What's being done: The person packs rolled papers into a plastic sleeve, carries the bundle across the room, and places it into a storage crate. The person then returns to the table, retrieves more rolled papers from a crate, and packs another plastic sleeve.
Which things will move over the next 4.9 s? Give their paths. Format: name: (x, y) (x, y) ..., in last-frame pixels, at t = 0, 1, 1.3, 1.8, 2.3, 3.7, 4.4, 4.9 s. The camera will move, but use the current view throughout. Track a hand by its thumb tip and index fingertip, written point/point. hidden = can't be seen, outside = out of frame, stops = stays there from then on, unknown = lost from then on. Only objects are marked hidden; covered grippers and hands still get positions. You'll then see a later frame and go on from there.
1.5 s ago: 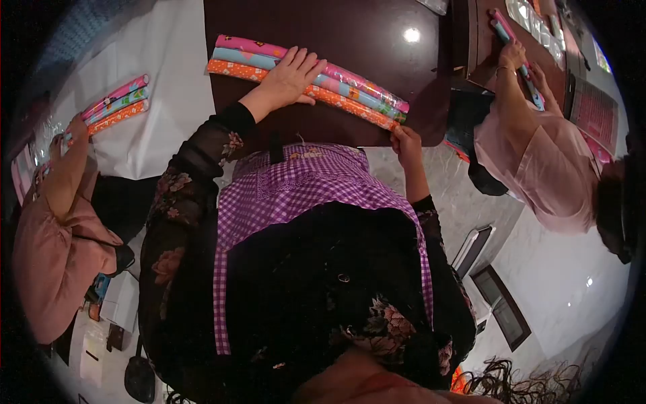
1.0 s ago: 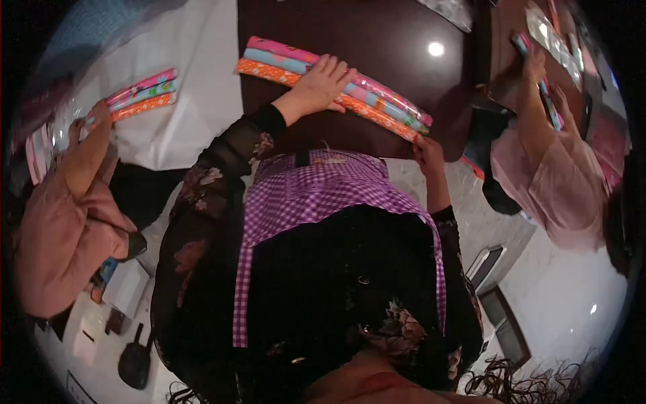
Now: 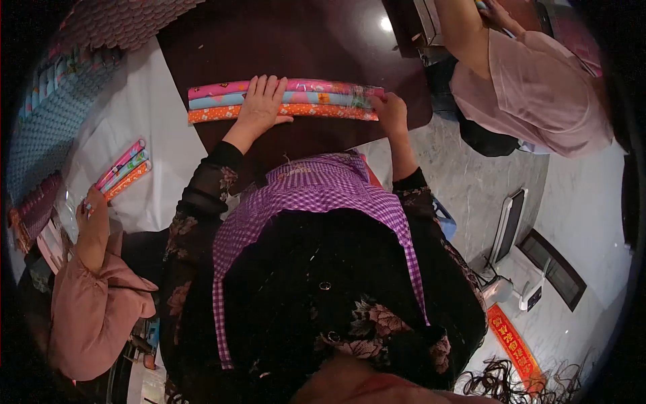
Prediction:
right hand: (371, 94)/(376, 96) (397, 98)/(400, 100) (388, 105)/(385, 109) (423, 112)/(424, 109) (409, 97)/(403, 96) (384, 117)/(383, 115) (375, 116)/(379, 124) (382, 108)/(384, 117)

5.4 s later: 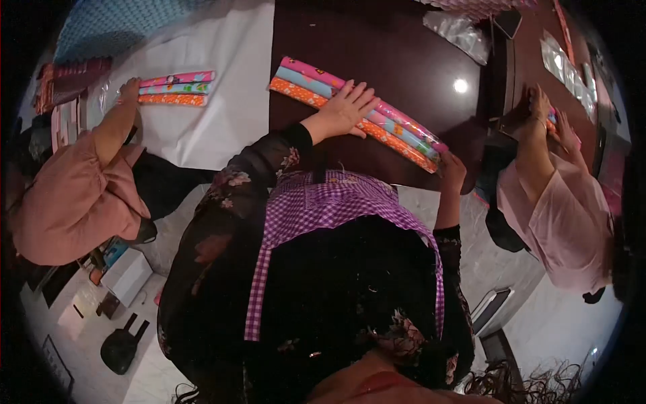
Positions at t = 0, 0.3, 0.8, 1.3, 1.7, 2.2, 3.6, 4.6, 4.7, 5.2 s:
bundle of pink, blue and orange paper rolls in a clear sleeve: (363, 110) (364, 110) (364, 109) (363, 107) (361, 108) (365, 111) (366, 117) (319, 110) (321, 106) (307, 67)
left hand: (365, 136)/(376, 99) (364, 135)/(378, 98) (364, 134)/(377, 97) (365, 134)/(376, 96) (364, 136)/(376, 98) (366, 135)/(379, 97) (340, 113)/(330, 90) (256, 74)/(286, 68) (248, 75)/(282, 60) (228, 48)/(294, 19)
right hand: (443, 150)/(440, 148) (443, 150)/(440, 149) (445, 157)/(441, 160) (441, 156)/(439, 161) (439, 162)/(439, 169) (433, 165)/(432, 170) (437, 171)/(442, 159) (408, 198)/(408, 196) (406, 191)/(408, 182) (382, 193)/(374, 186)

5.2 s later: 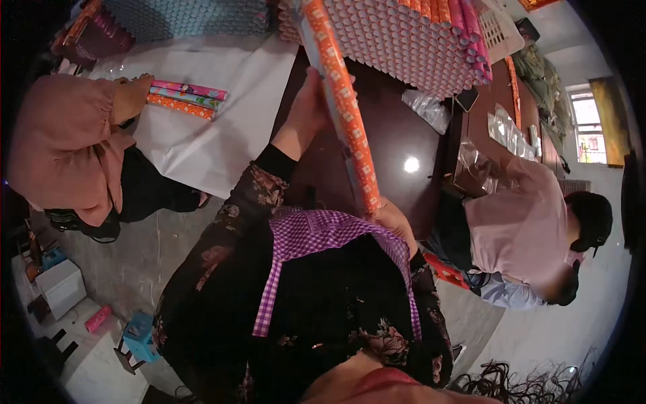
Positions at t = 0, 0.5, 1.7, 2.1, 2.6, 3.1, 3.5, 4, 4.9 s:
bundle of pink, blue and orange paper rolls in a clear sleeve: (341, 103) (331, 87) (235, 142) (191, 248) (148, 337) (133, 374) (131, 371) (124, 366) (62, 299)
left hand: (294, 69)/(344, 68) (321, 84)/(320, 66) (231, 165)/(225, 129) (162, 286)/(158, 240) (140, 366)/(125, 346) (131, 377)/(124, 365) (127, 372)/(122, 363) (123, 363)/(120, 354) (64, 298)/(64, 294)
right hand: (372, 210)/(362, 209) (376, 200)/(361, 214) (365, 199)/(364, 189) (328, 221)/(324, 215) (209, 284)/(199, 276) (145, 344)/(139, 341) (137, 337)/(133, 336) (135, 343)/(134, 337) (71, 302)/(74, 303)

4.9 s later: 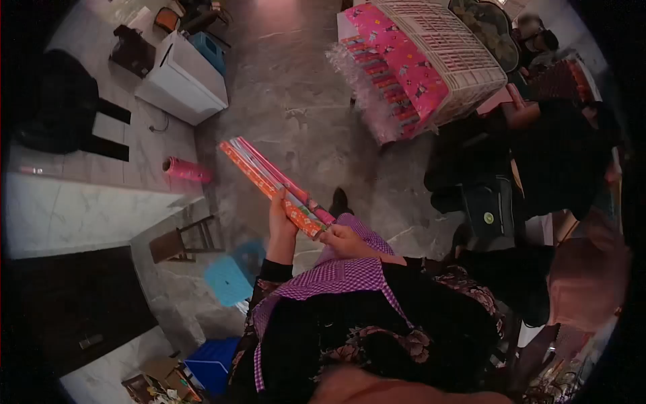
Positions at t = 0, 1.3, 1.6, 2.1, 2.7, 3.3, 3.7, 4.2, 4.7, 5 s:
bundle of pink, blue and orange paper rolls in a clear sleeve: (275, 185) (334, 53) (338, 61) (367, 65) (387, 69) (387, 67) (386, 66) (383, 72) (377, 74) (377, 74)
left hand: (280, 189)/(289, 185) (329, 58)/(336, 67) (334, 62)/(337, 68) (368, 62)/(371, 68) (387, 67)/(389, 66) (396, 67)/(398, 69) (397, 67)/(397, 68) (396, 75)/(406, 73) (394, 75)/(404, 76) (392, 78)/(402, 79)
right hand: (320, 235)/(321, 241) (304, 77)/(301, 82) (301, 79)/(297, 82) (339, 70)/(336, 73) (360, 74)/(359, 75) (369, 73)/(370, 75) (369, 73)/(370, 75) (370, 76)/(366, 77) (313, 111)/(310, 112) (298, 118)/(298, 119)

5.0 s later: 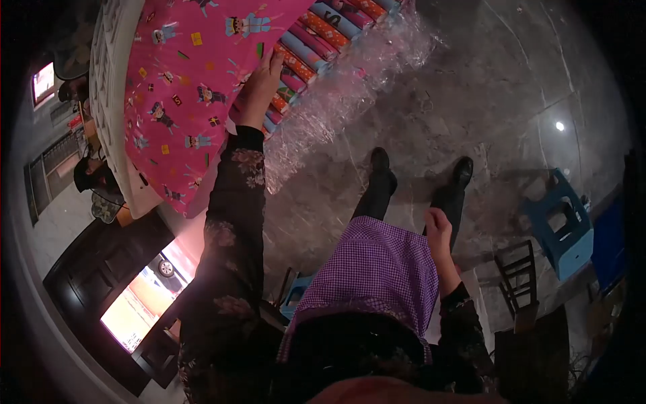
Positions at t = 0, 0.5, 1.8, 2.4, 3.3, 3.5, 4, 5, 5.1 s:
left hand: (282, 55)/(271, 37) (284, 56)/(273, 36) (288, 57)/(275, 34) (287, 56)/(274, 34) (292, 47)/(291, 29) (298, 44)/(283, 18) (297, 41)/(280, 16) unknown
right hand: (427, 214)/(426, 212) (315, 99)/(316, 87) (312, 75)/(308, 85) (376, 105)/(377, 96) (340, 118)/(341, 103) (335, 90)/(337, 76) (326, 61)/(327, 58) (325, 54)/(321, 61) (323, 55)/(323, 58)

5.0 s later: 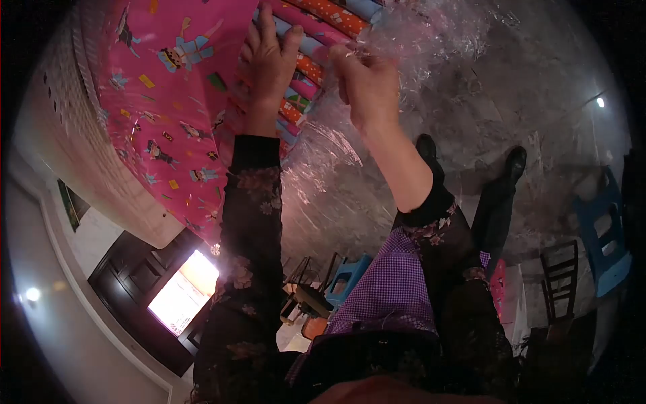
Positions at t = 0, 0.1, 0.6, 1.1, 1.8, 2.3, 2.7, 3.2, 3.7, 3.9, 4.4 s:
right hand: (335, 49)/(333, 58) (334, 49)/(336, 51) (344, 46)/(341, 55) (455, 179)/(449, 181) (482, 316)/(481, 315) (520, 344)/(515, 344) (600, 319)/(598, 319) unknown

